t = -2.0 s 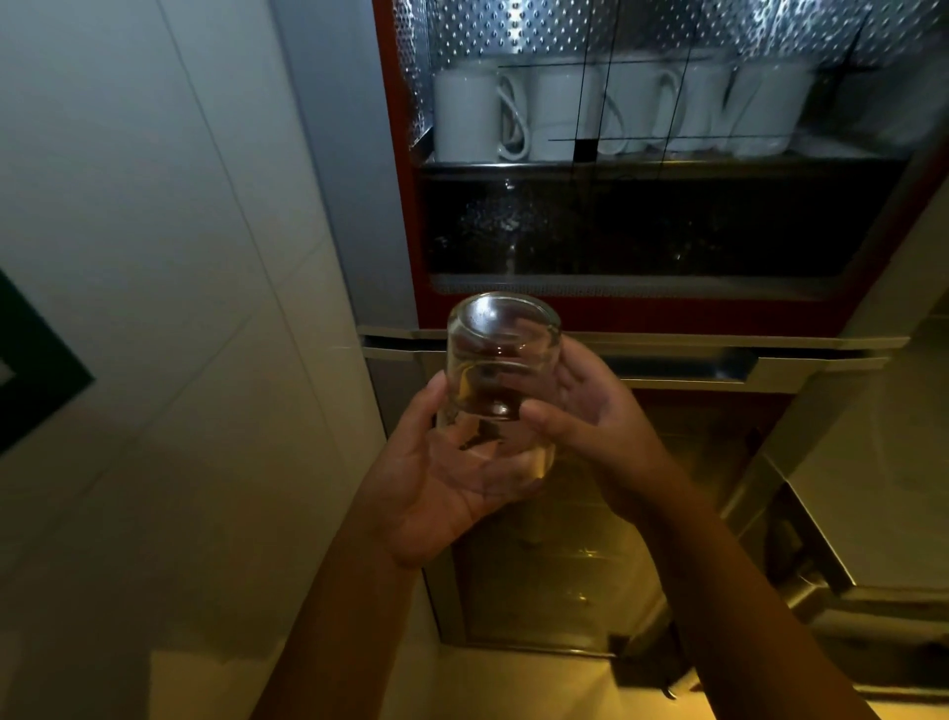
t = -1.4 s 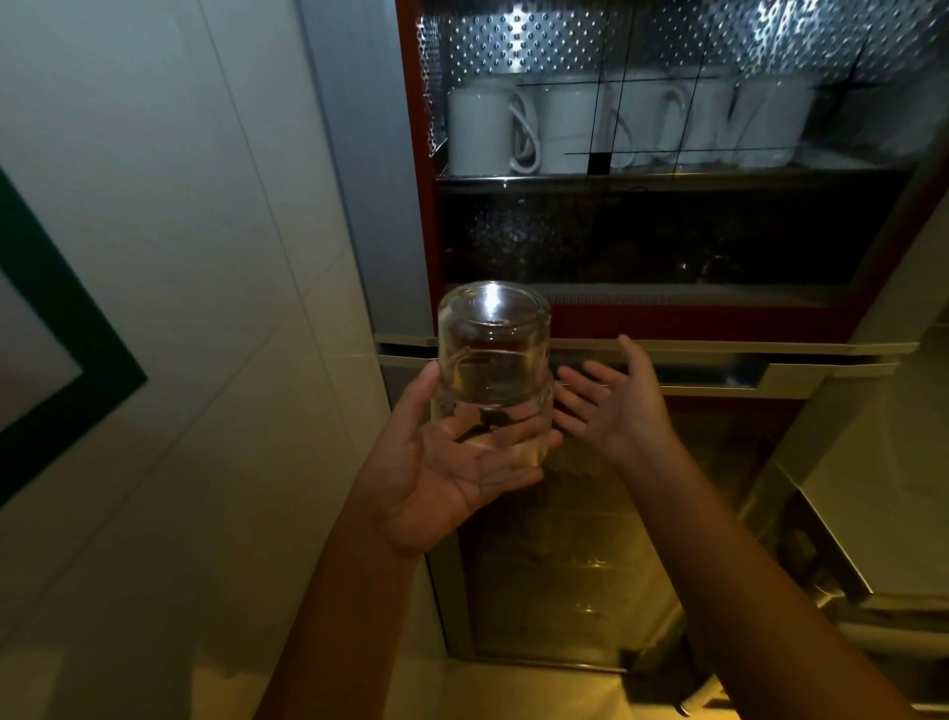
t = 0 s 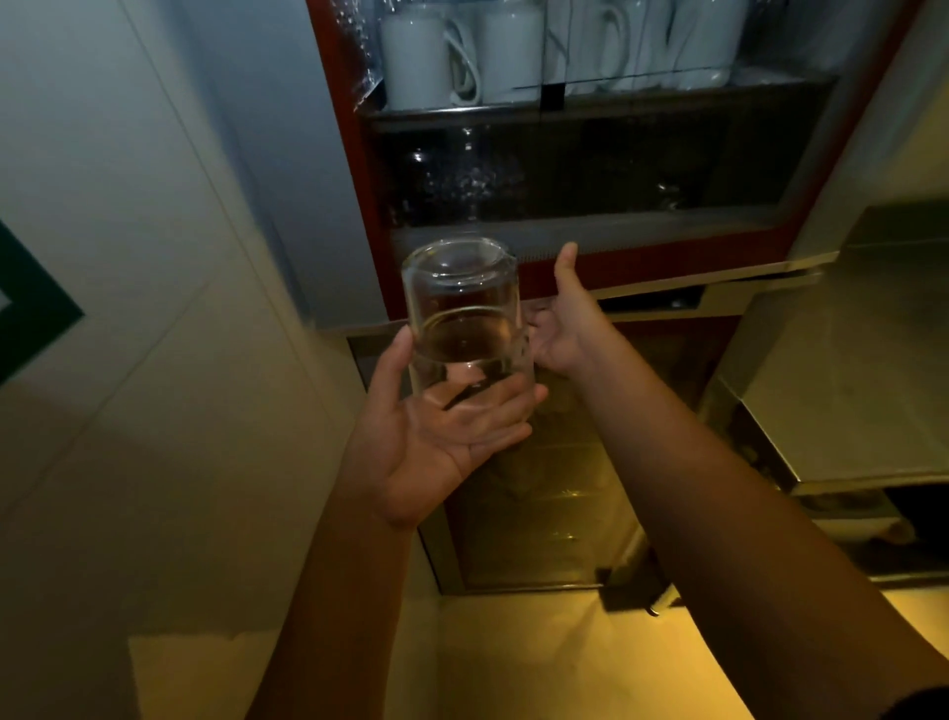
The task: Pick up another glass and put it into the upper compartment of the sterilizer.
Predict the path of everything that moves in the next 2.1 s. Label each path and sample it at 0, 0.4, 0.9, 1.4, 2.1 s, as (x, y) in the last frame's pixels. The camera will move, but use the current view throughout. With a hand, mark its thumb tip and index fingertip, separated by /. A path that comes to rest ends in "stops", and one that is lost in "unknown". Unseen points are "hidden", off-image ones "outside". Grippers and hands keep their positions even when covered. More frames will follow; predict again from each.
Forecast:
stacked clear drinking glasses: (469, 330) (501, 382) (524, 511) outside hidden
red-framed glass sterilizer door: (571, 134) (583, 140) (623, 170) hidden hidden
left hand: (426, 331)/(507, 343) (438, 380)/(544, 394) (442, 525)/(574, 510) unknown
right hand: (560, 243)/(515, 296) (541, 255)/(510, 310) (617, 323)/(566, 358) (544, 379)/(541, 288) (153, 243)/(143, 101)

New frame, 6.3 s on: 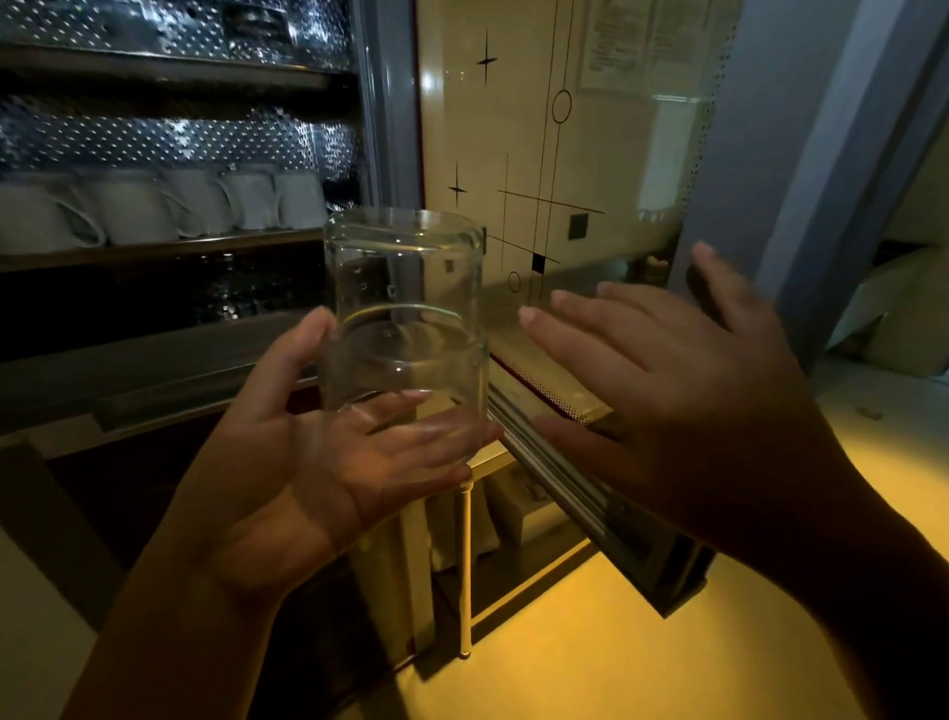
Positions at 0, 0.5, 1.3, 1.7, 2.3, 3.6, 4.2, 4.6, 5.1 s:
stacked clear drinking glasses: hidden hidden (233, 306) (184, 229) (161, 187) outside outside outside outside
red-framed glass sterilizer door: (623, 238) (640, 239) (460, 174) stops
right hand: (536, 406)/(542, 307) (562, 401)/(568, 333) (259, 340)/(250, 249) (167, 233)/(197, 186) (149, 184)/(166, 141) outside outside outside outside

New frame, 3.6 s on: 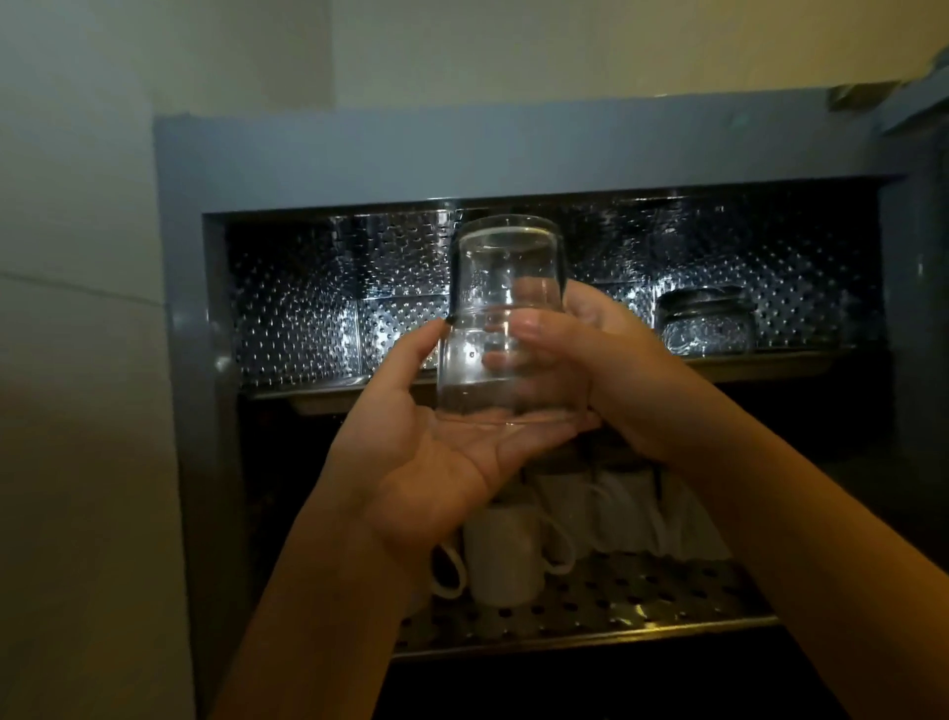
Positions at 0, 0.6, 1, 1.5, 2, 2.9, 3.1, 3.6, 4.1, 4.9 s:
stacked clear drinking glasses: (509, 321) (472, 280) (476, 295) (467, 317) (461, 331) stops
left hand: (464, 308)/(563, 353) (414, 288)/(525, 379) (416, 320)/(523, 379) (426, 335)/(520, 383) (420, 340)/(511, 389) (461, 387)/(489, 366) (534, 412)/(524, 372) (567, 575)/(545, 505) (614, 709)/(577, 612) unknown
right hand: (510, 327)/(494, 291) (449, 275)/(460, 268) (427, 294)/(480, 263) (416, 317)/(497, 262) (419, 343)/(493, 283) (502, 396)/(515, 339) (569, 469)/(581, 418) (608, 603)/(594, 559) outside/(648, 671) unknown

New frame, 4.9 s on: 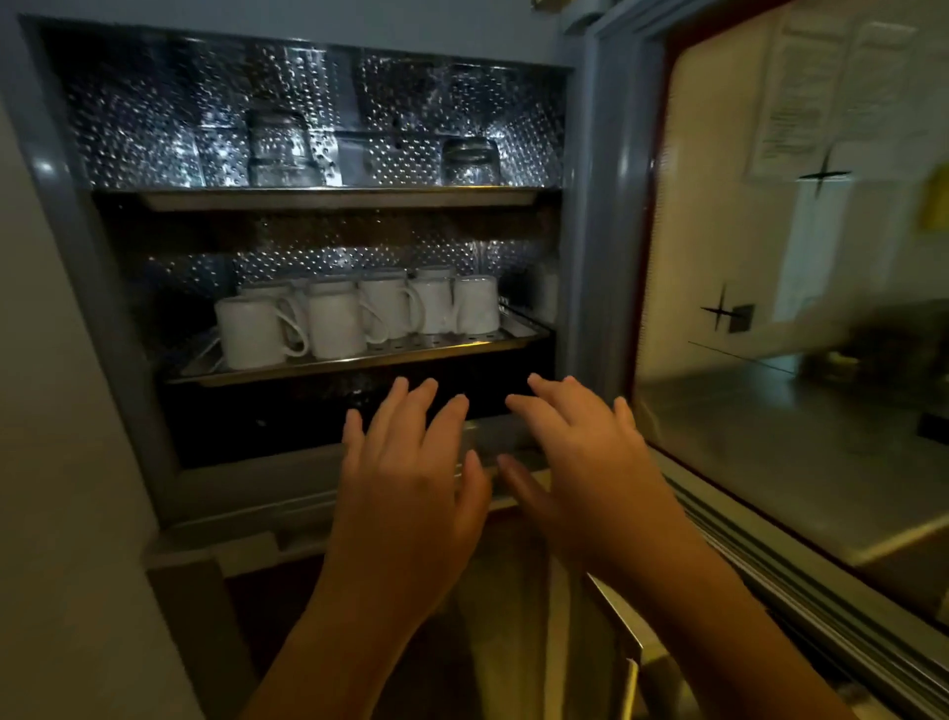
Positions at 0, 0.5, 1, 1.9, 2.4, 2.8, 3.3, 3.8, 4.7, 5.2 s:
red-framed glass sterilizer door: (793, 312) (793, 312) (793, 312) outside outside outside outside outside (485, 573) (376, 482)
left hand: (470, 451)/(455, 404) (689, 546)/(643, 464) outside/(857, 550) outside outside outside outside outside unknown
right hand: (490, 446)/(494, 367) (688, 542)/(671, 453) outside/(878, 610) outside outside outside outside outside unknown

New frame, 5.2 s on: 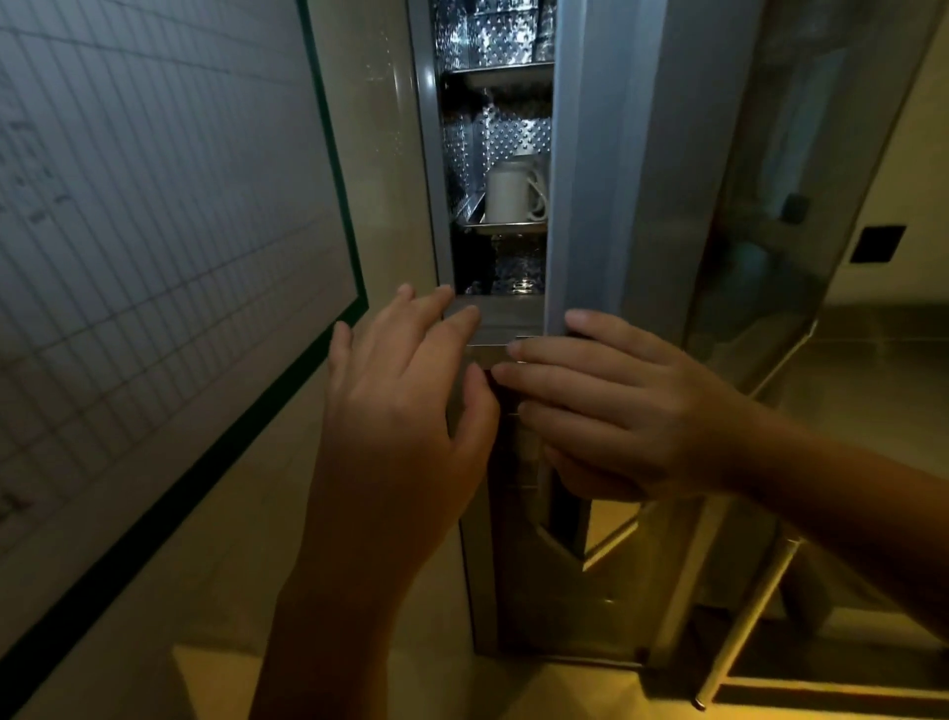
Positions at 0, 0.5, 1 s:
red-framed glass sterilizer door: (712, 215) (660, 235) (632, 208)
left hand: (464, 364)/(463, 309) (519, 396)/(521, 339) (531, 368)/(527, 337)
right hand: (530, 408)/(526, 393) (545, 410)/(527, 387) (538, 377)/(522, 351)

